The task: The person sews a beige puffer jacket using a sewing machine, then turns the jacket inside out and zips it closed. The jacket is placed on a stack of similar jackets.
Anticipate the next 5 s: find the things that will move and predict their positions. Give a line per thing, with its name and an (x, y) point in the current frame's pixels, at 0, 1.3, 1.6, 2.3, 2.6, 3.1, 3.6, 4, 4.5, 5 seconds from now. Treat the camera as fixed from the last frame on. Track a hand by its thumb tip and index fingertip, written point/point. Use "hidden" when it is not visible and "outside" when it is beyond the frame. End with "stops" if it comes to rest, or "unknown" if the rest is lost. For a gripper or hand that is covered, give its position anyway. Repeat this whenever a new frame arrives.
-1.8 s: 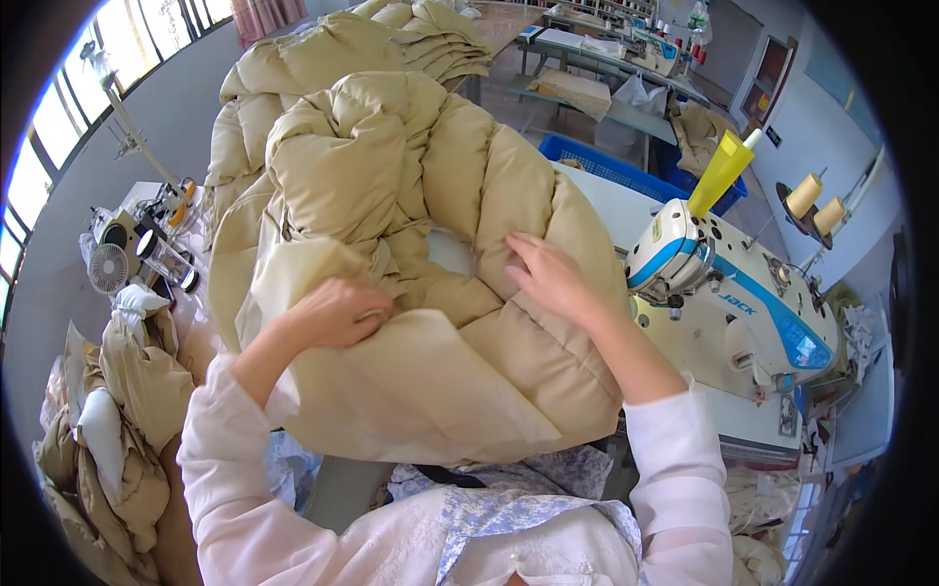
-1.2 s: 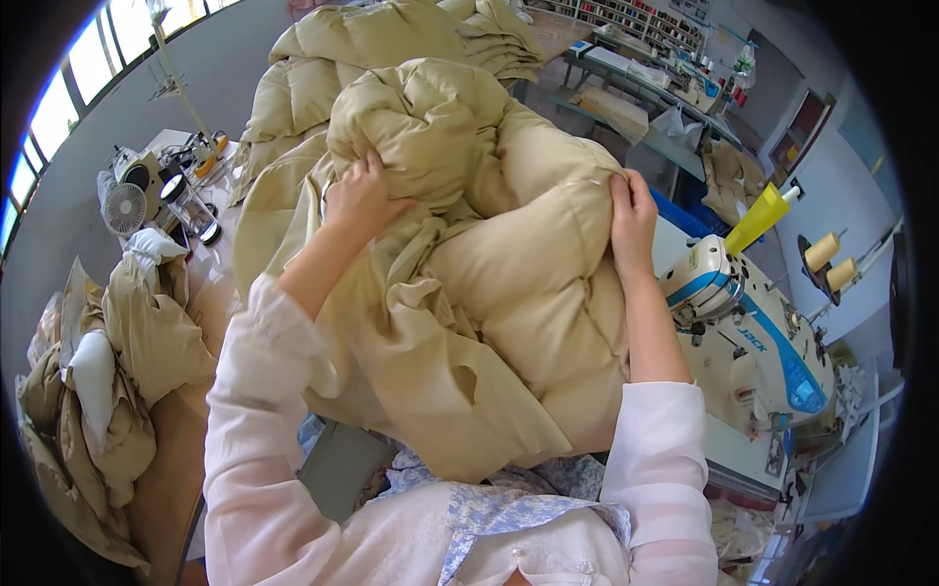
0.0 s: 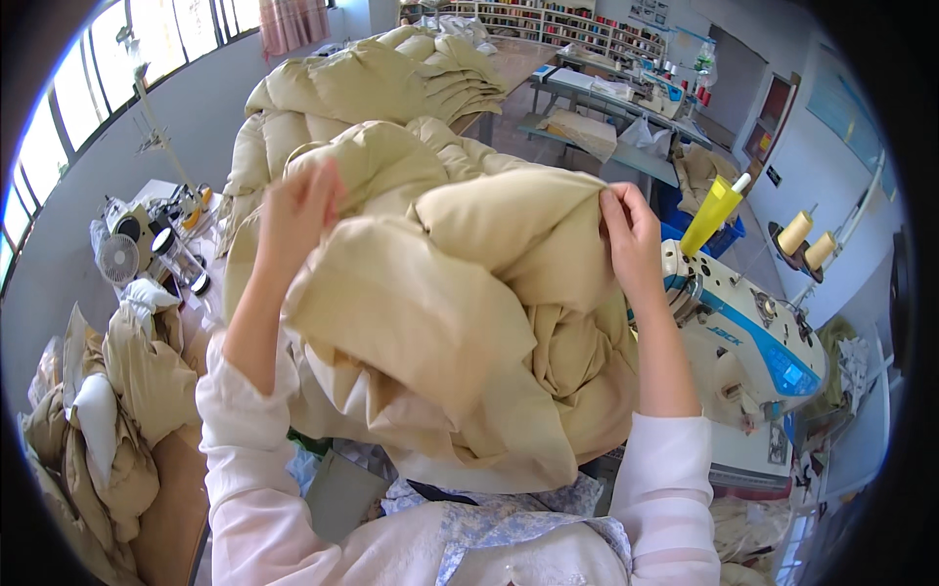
beige puffer jacket: (448, 286) (426, 322) (420, 325) (428, 318) (463, 313) (457, 327) (468, 324) (459, 324) (469, 329) (467, 334)
left hand: (332, 171)/(334, 194) (334, 278)/(340, 266) (341, 302)/(346, 287) (471, 381)/(443, 342) (420, 353)/(435, 325) (410, 325)/(428, 291) (408, 350)/(414, 324) (433, 340)/(445, 330) (464, 391)/(481, 372) (533, 439)/(544, 376)
right hand: (603, 191)/(599, 201) (597, 183)/(583, 183) (511, 293)/(510, 272) (502, 196)/(501, 189) (596, 162)/(598, 154) (579, 300)/(571, 306) (584, 252)/(586, 255) (572, 255)/(578, 259) (595, 213)/(595, 214) (569, 231)/(572, 227)

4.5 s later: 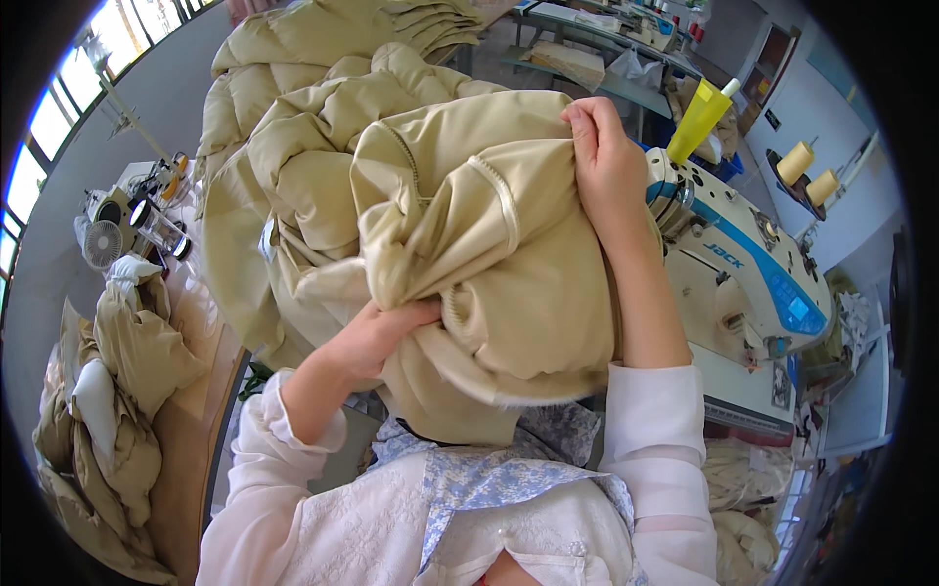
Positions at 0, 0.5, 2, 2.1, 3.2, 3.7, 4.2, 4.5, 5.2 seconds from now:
beige puffer jacket: (433, 242) (429, 247) (434, 247) (439, 246) (442, 165) (418, 207) (406, 202) (421, 188) (378, 179)
left hand: (434, 311)/(454, 291) (502, 354)/(517, 287) (412, 413)/(423, 398) (373, 406)/(384, 397) outside (415, 83)/(412, 87) (444, 83)/(448, 92) (455, 78)/(462, 82) (469, 84)/(472, 85)
right hand: (561, 112)/(563, 115) (538, 137)/(542, 134) (702, 374)/(697, 369) (735, 378)/(730, 381) (562, 408)/(564, 409) (473, 383)/(477, 377) (530, 371)/(537, 372) (474, 79)/(479, 75) (494, 85)/(507, 86)

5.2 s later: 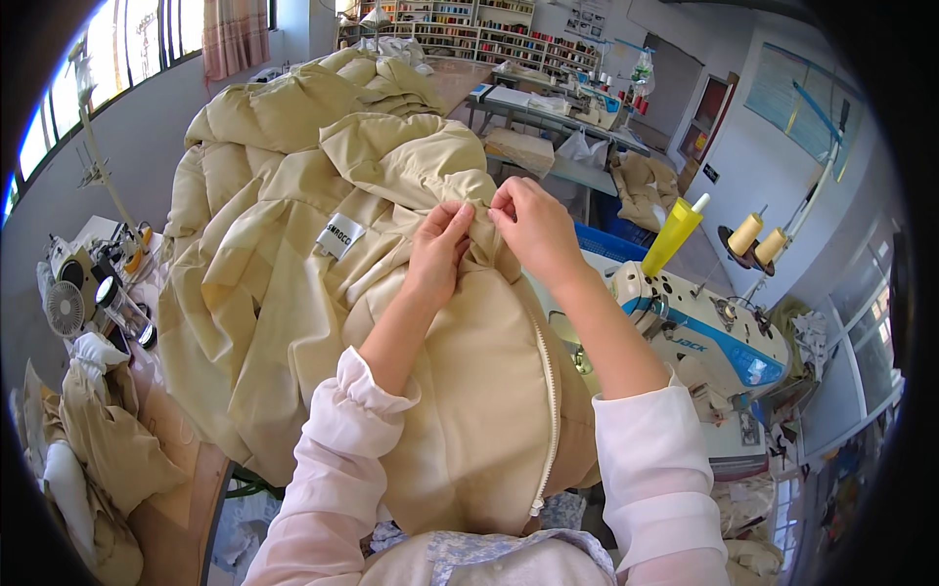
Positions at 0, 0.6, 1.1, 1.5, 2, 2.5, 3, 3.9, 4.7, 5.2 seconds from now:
beige puffer jacket: (374, 300) (374, 305) (373, 309) (412, 321) (372, 320) (353, 326) (374, 320) (405, 340) stops
left hand: (466, 205)/(467, 206) (474, 215)/(476, 216) (474, 194)/(473, 185) (514, 199)/(511, 195) (395, 183)/(389, 156) (396, 297)/(404, 271) (332, 177)/(310, 151) (454, 260)/(446, 255) (452, 242)/(448, 236) (451, 246)/(447, 237)
right hand: (490, 209)/(502, 210) (499, 226)/(511, 225) (532, 195)/(539, 197) (529, 198)/(531, 198) (568, 195)/(564, 195) (439, 206)/(424, 180) (421, 294)/(416, 269) (462, 249)/(488, 254) (468, 215)/(461, 223) (471, 220)/(466, 223)

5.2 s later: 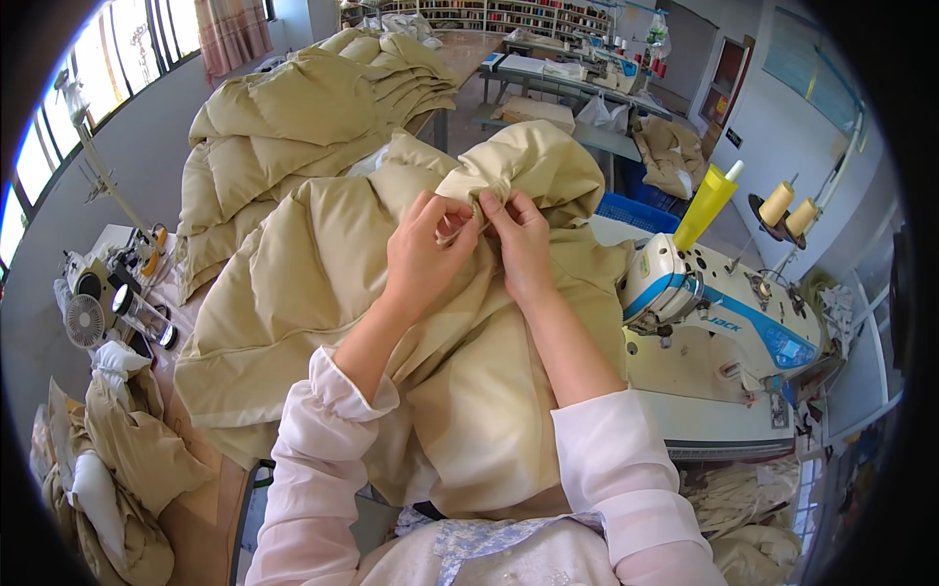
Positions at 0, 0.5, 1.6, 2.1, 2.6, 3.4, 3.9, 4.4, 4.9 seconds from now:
beige puffer jacket: (425, 322) (425, 320) (423, 316) (422, 322) (421, 322) (429, 311) (446, 321) (445, 315) (467, 316)
left hand: (467, 223)/(462, 214) (462, 217)/(458, 210) (430, 199)/(432, 195) (441, 203)/(441, 199) (457, 208)/(451, 198) (442, 227)/(440, 216) (465, 270)/(483, 254) (434, 292)/(418, 250) (329, 160)/(325, 155)
right hand: (487, 194)/(482, 197) (494, 192)/(486, 189) (469, 205)/(470, 202) (468, 202)/(469, 197) (472, 198)/(473, 193) (494, 205)/(495, 201) (528, 223)/(519, 231) (527, 201)/(518, 207) (610, 409)/(623, 377)

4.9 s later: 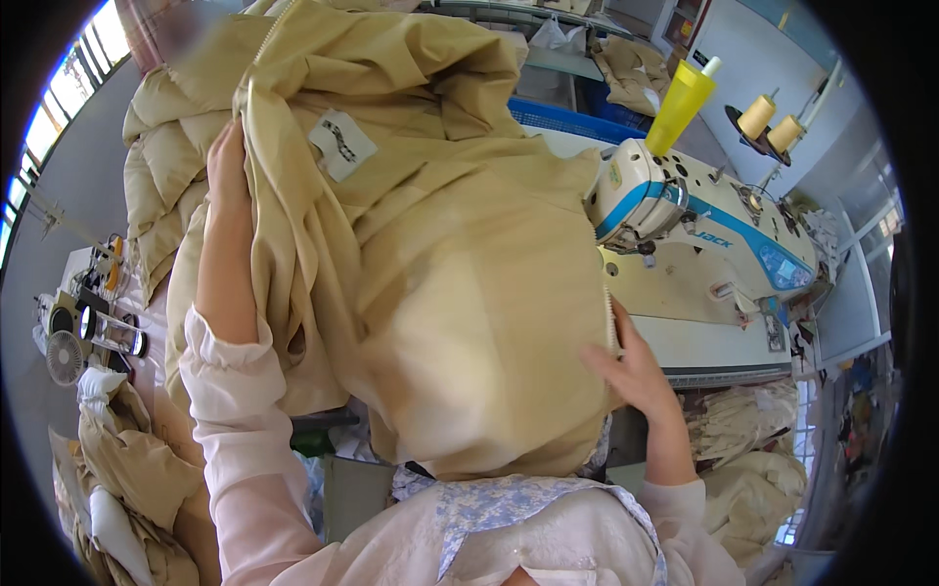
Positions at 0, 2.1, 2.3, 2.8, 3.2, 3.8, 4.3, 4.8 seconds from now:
beige puffer jacket: (411, 256) (399, 269) (395, 241) (408, 243) (386, 250) (392, 262) (365, 244) (343, 255)
left hand: (244, 124)/(242, 119) (379, 94)/(387, 112) (418, 121)/(425, 133) (480, 166)/(486, 183) (487, 158)/(490, 181) (516, 153)/(511, 166) (306, 374)/(268, 355) (201, 408)/(191, 388)
right hand: (589, 340)/(600, 302) (538, 457)/(543, 451) (536, 442)/(540, 428) (478, 193)/(488, 183) (491, 187)/(495, 181) (528, 470)/(532, 457) (475, 272)/(455, 273) (396, 157)/(413, 178)

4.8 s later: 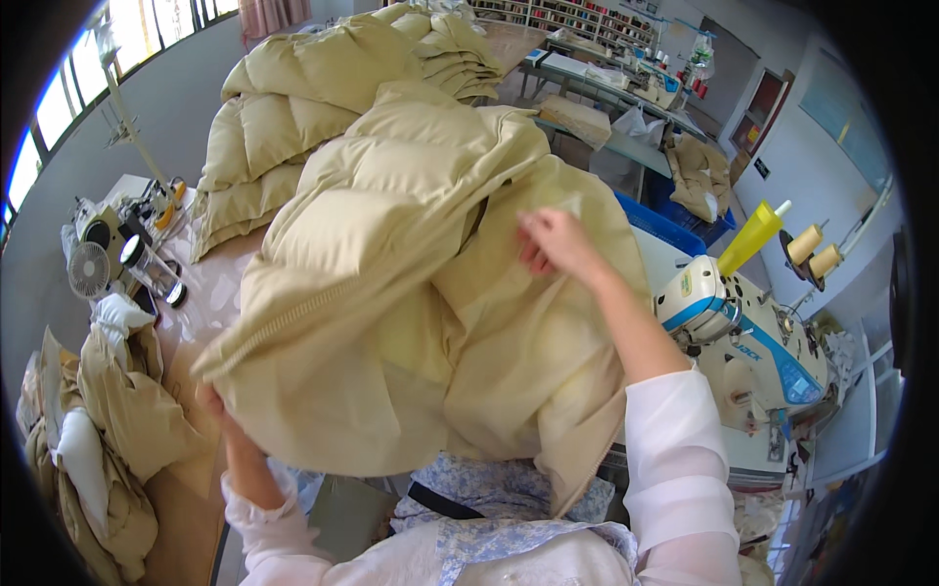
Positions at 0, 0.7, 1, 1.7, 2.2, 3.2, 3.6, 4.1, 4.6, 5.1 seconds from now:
beige puffer jacket: (433, 286) (420, 270) (400, 255) (463, 302) (520, 367) (504, 376) (502, 379) (501, 387) (499, 395) (497, 395)
left hand: (242, 377)/(238, 355) (233, 425)/(247, 415) (209, 410)/(221, 389) (406, 502)/(420, 492) (495, 500)/(497, 492) (500, 462)/(520, 470) (506, 455)/(514, 471) (519, 471)/(519, 479) stops
right hand: (518, 216)/(524, 239) (503, 118)/(499, 133) (511, 80)/(499, 93) (577, 82)/(568, 90) (604, 482)/(591, 497) (556, 508)/(543, 501) (552, 503)/(543, 499) (549, 489)/(534, 490) (551, 482)/(536, 487) (543, 488)/(531, 492)

